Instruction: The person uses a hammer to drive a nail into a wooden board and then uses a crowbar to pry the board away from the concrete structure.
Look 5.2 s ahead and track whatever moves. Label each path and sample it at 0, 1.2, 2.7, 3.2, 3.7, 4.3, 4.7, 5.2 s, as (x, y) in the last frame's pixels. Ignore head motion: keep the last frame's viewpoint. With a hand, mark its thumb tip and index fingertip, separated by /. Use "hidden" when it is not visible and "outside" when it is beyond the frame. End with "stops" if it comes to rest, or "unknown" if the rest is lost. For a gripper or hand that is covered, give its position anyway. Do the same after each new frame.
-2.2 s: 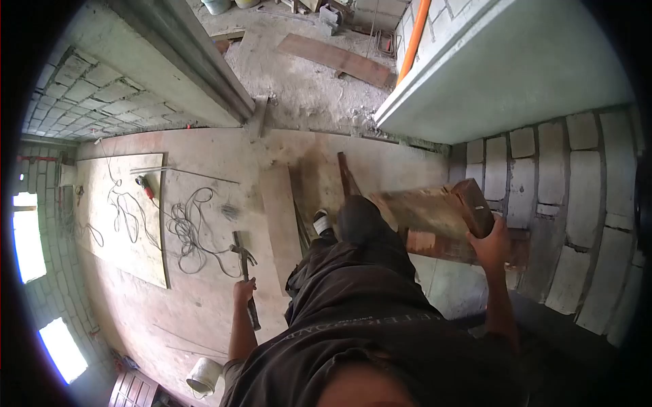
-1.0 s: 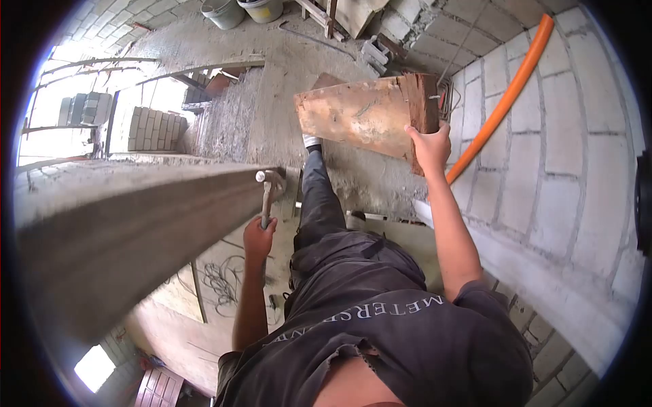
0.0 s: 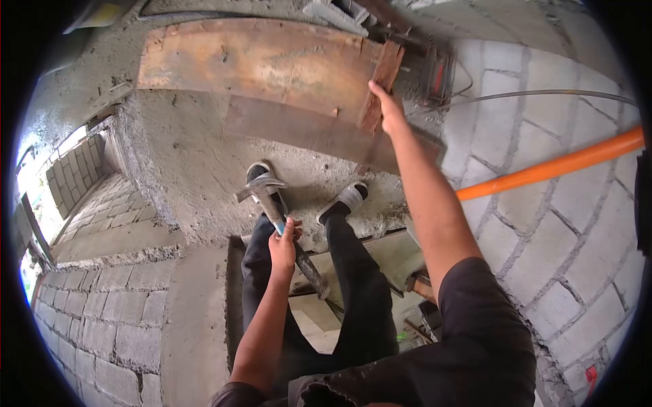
claw hammer with black and blue handle: (282, 229) (324, 210) (162, 329) (444, 400) (460, 365) (419, 392) (366, 400) (368, 381)
thin brown plywood plank: (326, 134) (315, 136) (379, 351) (337, 369) (331, 354) (341, 318) (341, 318) hidden
left hand: (287, 219)/(298, 227) (330, 199)/(334, 215) (223, 291)/(192, 304) (449, 381)/(432, 384) (451, 367)/(447, 372) (415, 390)/(405, 394) (371, 396)/(355, 399) (369, 389)/(343, 388)
right hand: (370, 83)/(377, 85) (374, 139)/(379, 129) (382, 384)/(381, 383) (345, 384)/(338, 384) (342, 361)/(338, 362) (341, 343)/(338, 340) (379, 354)/(377, 351) (411, 352)/(415, 340)

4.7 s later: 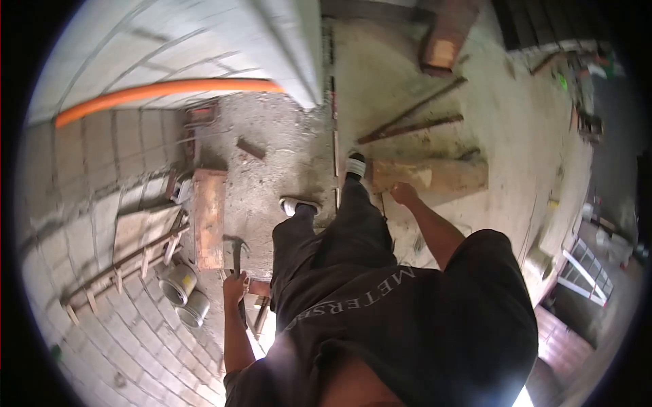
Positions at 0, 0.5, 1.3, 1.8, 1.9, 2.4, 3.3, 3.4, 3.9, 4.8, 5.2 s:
claw hammer with black and blue handle: (238, 277) (218, 266) (249, 134) (273, 134) (271, 135) (270, 135) (271, 131) (266, 132) (260, 130) (261, 124) (261, 125)
wide orange-brown board with end block: (209, 219) (209, 219) (209, 219) (209, 205) (209, 205) (236, 187) (240, 184) stops
left hand: (244, 272)/(242, 279) (224, 270)/(227, 277) (224, 180)/(224, 188) (216, 168)/(213, 175) (216, 170)/(215, 176) (246, 156)/(241, 162) (230, 153)/(228, 154) stops
right hand: (390, 190)/(393, 188) (263, 211)/(270, 195) (243, 140)/(248, 136) (269, 138)/(274, 134) (268, 140)/(274, 136) (266, 139)/(272, 136) (267, 129)/(272, 133) (261, 125)/(265, 132) (254, 125)/(258, 131) (258, 117)/(259, 124) (257, 117)/(259, 125)

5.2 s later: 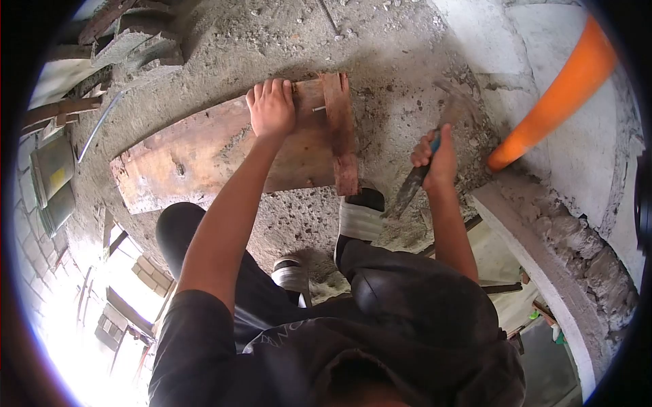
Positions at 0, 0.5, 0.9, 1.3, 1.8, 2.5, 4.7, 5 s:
claw hammer with black and blue handle: (433, 147) (449, 150) (439, 167) (415, 165) (425, 161) (387, 167) (169, 198) (205, 186)
wide orange-brown board with end block: (234, 148) (235, 148) (245, 147) (239, 148) (236, 150) (239, 149) (158, 231) (158, 231)
left hand: (288, 83)/(281, 84) (282, 85)/(276, 85) (260, 83)/(252, 89) (258, 83)/(251, 92) (256, 84)/(250, 96) (255, 83)/(250, 96) (113, 143)/(126, 160) (146, 152)/(151, 167)
right hand: (448, 127)/(430, 139) (441, 153)/(434, 170) (434, 168)/(426, 181) (402, 172)/(405, 187) (413, 165)/(411, 177) (392, 170)/(390, 181) (305, 96)/(320, 74) (309, 84)/(328, 65)

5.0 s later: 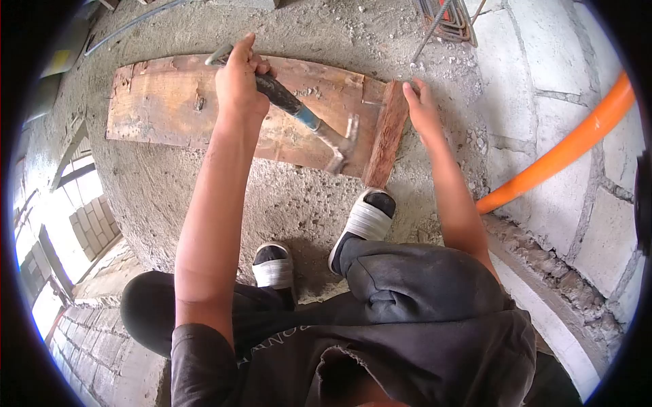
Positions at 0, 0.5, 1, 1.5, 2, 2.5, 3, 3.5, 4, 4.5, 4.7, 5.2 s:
claw hammer with black and blue handle: (297, 110) (310, 89) (291, 82) (313, 93) (310, 88) (305, 113) (297, 118) (304, 119) (298, 117) (285, 123) stops
wide orange-brown board with end block: (253, 112) (265, 114) (253, 113) (262, 115) (267, 112) (260, 109) (237, 118) (241, 103) (213, 106) (201, 115) (216, 107) (238, 108)
left hand: (256, 36)/(250, 53) (272, 23)/(267, 36) (232, 29)/(229, 38) (271, 32)/(273, 34) (274, 25)/(268, 34) (237, 78)/(240, 90) (240, 106)/(229, 107) (267, 130)/(243, 121) (243, 104)/(240, 104) (183, 92)/(179, 88) (208, 61)/(200, 53) (223, 55)/(213, 50)
right hand: (406, 85)/(415, 80) (404, 78)/(401, 83) (404, 78)/(401, 84) (404, 79)/(402, 84) (402, 78)/(402, 84) (404, 78)/(405, 84) (402, 77)/(406, 85) (406, 77)/(408, 88) (362, 86)/(371, 65) (201, 122)/(232, 113) (213, 118)/(233, 115) (206, 126)/(229, 125)

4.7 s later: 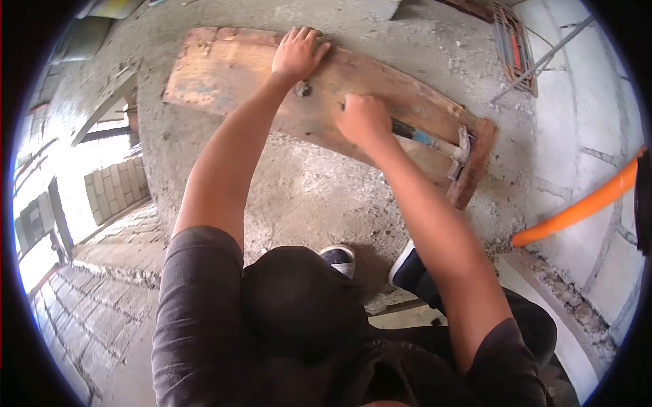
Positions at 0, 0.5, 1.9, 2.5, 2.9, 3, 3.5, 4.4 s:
claw hammer with black and blue handle: (413, 133) (421, 136) (418, 138) (422, 135) (419, 136) (421, 133) (421, 121) (430, 136)
wide orange-brown board with end block: (331, 97) (347, 105) (365, 110) (366, 108) (370, 106) (368, 106) (368, 111) (371, 106)
left hand: (329, 47)/(318, 36) (340, 46)/(326, 38) (344, 46)/(326, 40) (344, 46)/(322, 46) (344, 46)/(321, 47) (347, 46)/(324, 44) (347, 45)/(326, 43) (350, 49)/(326, 50)
right hand: (334, 107)/(351, 110) (335, 113)/(356, 120) (334, 125)/(351, 129) (339, 119)/(352, 121) (337, 118)/(350, 120) (337, 106)/(349, 111) (341, 89)/(351, 104) (344, 117)/(355, 126)

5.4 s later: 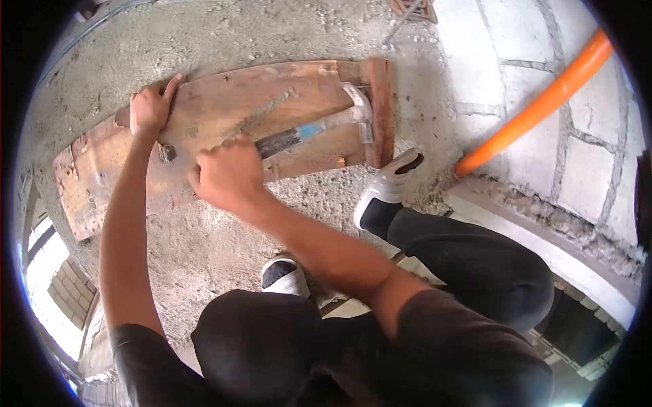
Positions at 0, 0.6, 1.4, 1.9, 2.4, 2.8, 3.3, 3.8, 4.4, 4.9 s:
claw hammer with black and blue handle: (300, 134) (285, 113) (295, 129) (254, 131) (286, 137) (288, 134) (289, 133) (292, 132) (281, 63) (471, 167)
wide orange-brown board with end block: (229, 127) (226, 127) (204, 142) (199, 146) (196, 144) (202, 144) (208, 142) (214, 138) stops
left hand: (178, 74)/(161, 88) (178, 78)/(160, 96) (174, 83)/(157, 103) (174, 85)/(158, 102) stops
right hand: (199, 165)/(212, 167) (185, 145)/(206, 142) (213, 166)/(213, 150) (201, 167)/(216, 143) (216, 164)/(228, 141) (233, 155)/(235, 124) (231, 157)/(229, 124) (228, 165)/(238, 149) (221, 48)/(239, 55) (443, 97)/(471, 124)

